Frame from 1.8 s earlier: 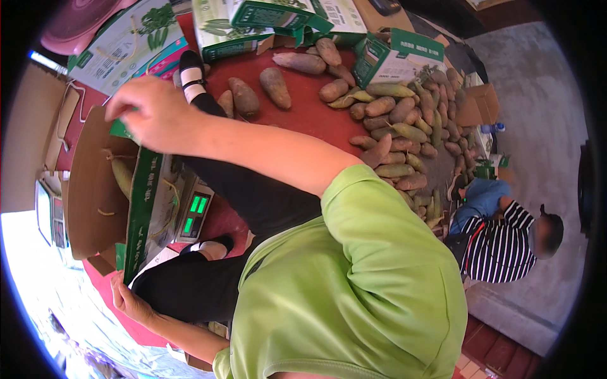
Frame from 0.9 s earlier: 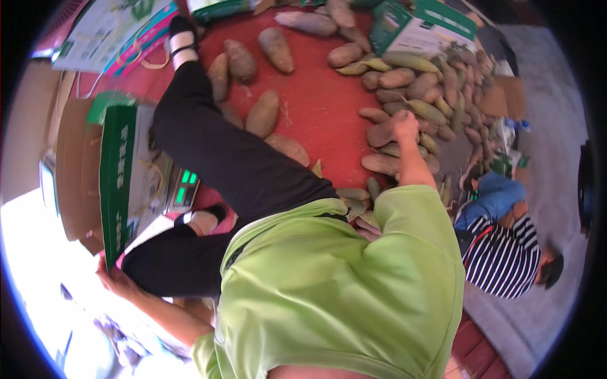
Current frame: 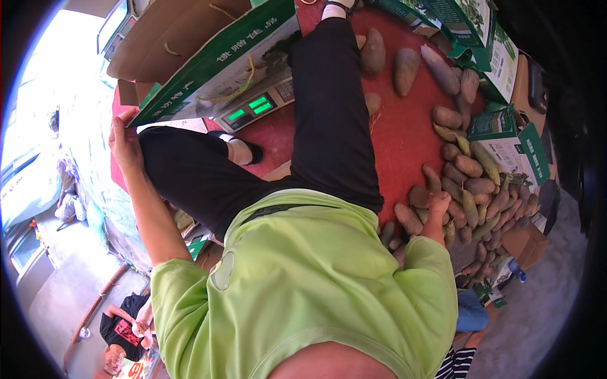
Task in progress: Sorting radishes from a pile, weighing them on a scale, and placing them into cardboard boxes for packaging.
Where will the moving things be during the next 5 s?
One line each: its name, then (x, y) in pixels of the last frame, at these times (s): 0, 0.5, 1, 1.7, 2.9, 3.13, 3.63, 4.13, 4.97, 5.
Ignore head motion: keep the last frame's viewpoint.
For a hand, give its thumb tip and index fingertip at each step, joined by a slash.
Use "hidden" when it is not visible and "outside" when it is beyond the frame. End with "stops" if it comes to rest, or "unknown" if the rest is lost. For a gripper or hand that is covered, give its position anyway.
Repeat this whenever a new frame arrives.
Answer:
green cardboard box with green taped flaps: (207, 64) (205, 55) (194, 58) (193, 66) (204, 51) (201, 50) (197, 49) (204, 52) (207, 55) (207, 56)
long reddish-brown radish: (422, 197) (416, 165) outside hidden hidden hidden hidden hidden hidden hidden
yellow-green radish with thin root: (469, 208) (469, 208) (469, 208) (469, 208) (469, 208) (469, 208) (469, 208) (467, 209) (408, 163) (403, 160)
left hand: (114, 120)/(130, 111) (138, 120)/(145, 117) (150, 118)/(143, 106) (146, 119)/(142, 111) (131, 115)/(132, 103) (123, 116)/(128, 104) (116, 115)/(128, 103) (120, 117)/(132, 107) (130, 118)/(138, 109) (130, 120)/(137, 111)
right hand: (433, 193)/(443, 192) (430, 162)/(441, 155) outside (182, 20)/(181, 7) (372, 179)/(373, 178) (383, 183)/(385, 180) (445, 183)/(453, 180) (451, 188)/(452, 187) (422, 165)/(424, 163) (416, 161)/(418, 159)

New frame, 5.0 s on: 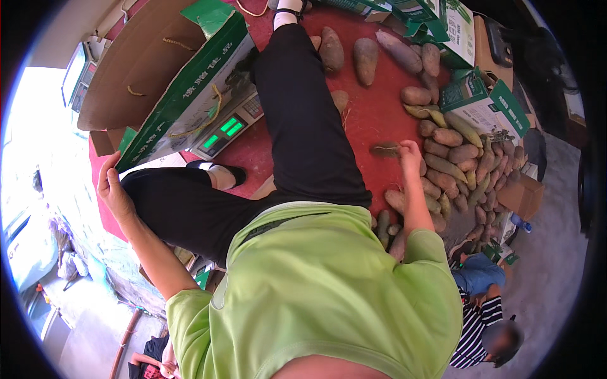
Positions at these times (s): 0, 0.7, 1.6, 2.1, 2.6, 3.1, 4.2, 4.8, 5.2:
yellow-green radish with thin root: (385, 149) (381, 142) hidden hidden hidden hidden (171, 95) stops
left hand: (110, 166)/(116, 155) (114, 161)/(120, 154) (117, 163)/(123, 156) (105, 163)/(117, 155) (87, 174)/(105, 151) (82, 176)/(100, 152) (89, 176)/(97, 157) (105, 146)/(122, 141) (121, 138)/(136, 142)
right hand: (399, 147)/(401, 144) (398, 139)/(400, 136) outside (345, 28)/(342, 18) (409, 180)/(408, 178) (373, 202)/(372, 203) (373, 142)/(375, 136) outside (249, 3)/(251, 10)

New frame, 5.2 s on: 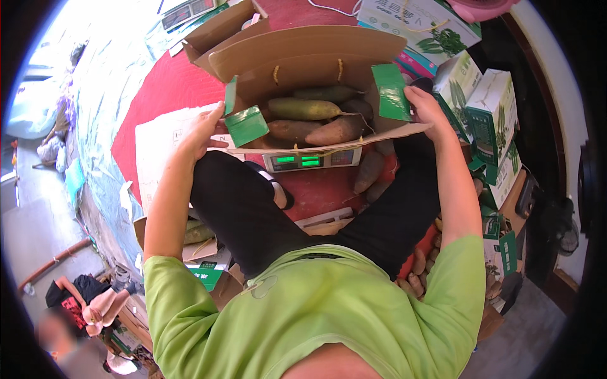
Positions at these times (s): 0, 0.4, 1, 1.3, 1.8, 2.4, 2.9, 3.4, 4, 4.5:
green cardboard box with green taped flaps: (313, 97) (309, 97) (177, 113) (151, 156) (158, 178) stops
long reddish-brown radish: (335, 132) (332, 132) (227, 126) (186, 164) hidden hidden hidden hidden hidden hidden
yellow-green radish with thin root: (303, 108) (297, 109) (191, 113) (168, 148) hidden hidden hidden hidden hidden hidden
white and green radish box with brown flaps: (491, 116) (491, 116) (491, 116) (491, 116) (491, 116) (491, 116) (491, 116) (508, 131) (520, 136) (505, 153)
left hand: (224, 105)/(230, 119) (220, 101)/(233, 112) (125, 134)/(143, 135) (108, 184)/(120, 181) (111, 193)/(116, 192) (254, 143)/(264, 127) (262, 137)/(265, 128) (260, 137)/(260, 131) (260, 136)/(261, 127) (258, 134)/(258, 125)
right hand: (404, 89)/(397, 90) (406, 87)/(397, 86) (274, 56)/(275, 56) (196, 124)/(201, 118) (249, 126)/(252, 121) (451, 147)/(446, 146) (451, 188)/(451, 188) (463, 162)/(464, 164) (474, 177)/(484, 175) (442, 199)/(446, 199)

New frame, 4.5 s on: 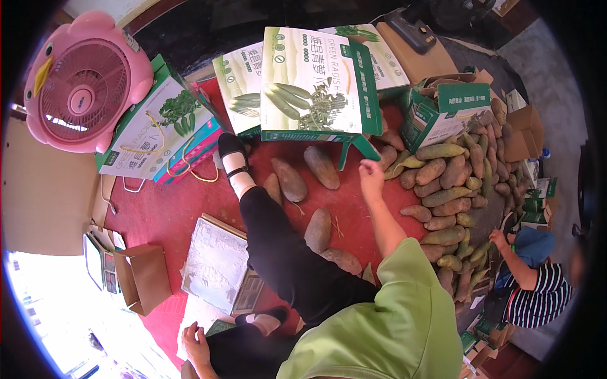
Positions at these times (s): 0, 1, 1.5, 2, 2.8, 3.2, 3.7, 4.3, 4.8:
white and green radish box with brown flaps: (318, 85) (305, 87) (360, 101) (200, 149) (185, 305) (188, 312) (198, 291) (190, 284) (185, 288)
left hand: (200, 330)/(195, 325) (200, 330)/(195, 325) (199, 333)/(195, 328) (203, 339)/(195, 332) (215, 339)/(191, 327) (194, 353)/(196, 361) (188, 356)/(175, 347) (185, 351)/(183, 347) (183, 354)/(180, 350)
right hand: (359, 168)/(363, 162) (364, 96)/(364, 100) (383, 29)/(390, 23) (50, 190)/(42, 154) (192, 301)/(185, 300) (207, 285)/(201, 283) (272, 208)/(264, 198) (382, 281)/(381, 280) (409, 265)/(410, 260)

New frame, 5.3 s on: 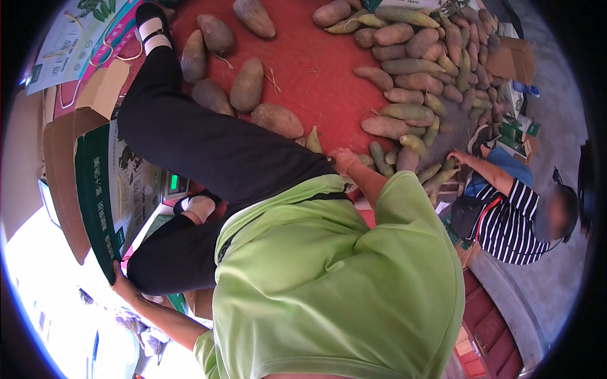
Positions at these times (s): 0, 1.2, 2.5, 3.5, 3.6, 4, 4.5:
green radish with pale pointed tip: (314, 142) (324, 113) hidden hidden hidden hidden hidden
long curved green radish: (361, 160) (361, 160) (361, 160) (361, 160) (361, 160) (361, 160) (341, 150)
left hand: (114, 261)/(112, 259) (122, 261)/(119, 257) (125, 258)/(120, 251) (123, 264)/(126, 260) (121, 258)/(125, 254) (120, 261)/(117, 259) (117, 260)/(114, 258)
right hand: (334, 167)/(330, 158) (326, 104)/(330, 94) (68, 155)/(64, 144) (367, 167)/(365, 164) (349, 171)/(347, 168) (330, 171)/(328, 167) (343, 153)/(343, 137)

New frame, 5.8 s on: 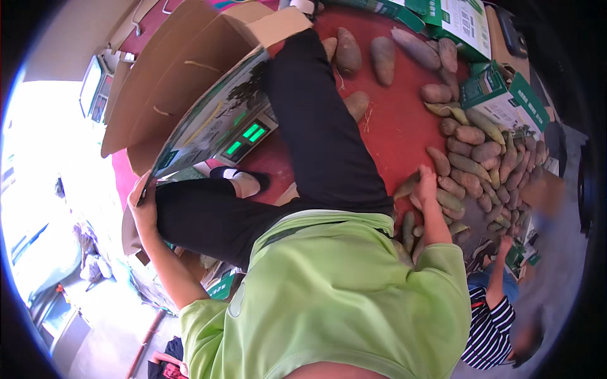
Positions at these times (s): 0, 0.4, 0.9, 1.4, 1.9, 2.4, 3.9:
white and green radish box with brown flaps: (194, 97) (193, 97) (190, 104) (190, 100) (179, 97) (181, 92) (188, 97)
long curved green radish: (408, 186) (424, 41) (156, 54) hidden hidden hidden (178, 106)
thick green radish: hidden hidden hidden (389, 218) (389, 218) (389, 218) (137, 20)
right hand: (420, 184)/(418, 173) (461, 64)/(473, 46) (214, 15)/outside (383, 81)/(384, 70) (388, 225)/(391, 212) (375, 219)/(372, 213) (250, 3)/outside

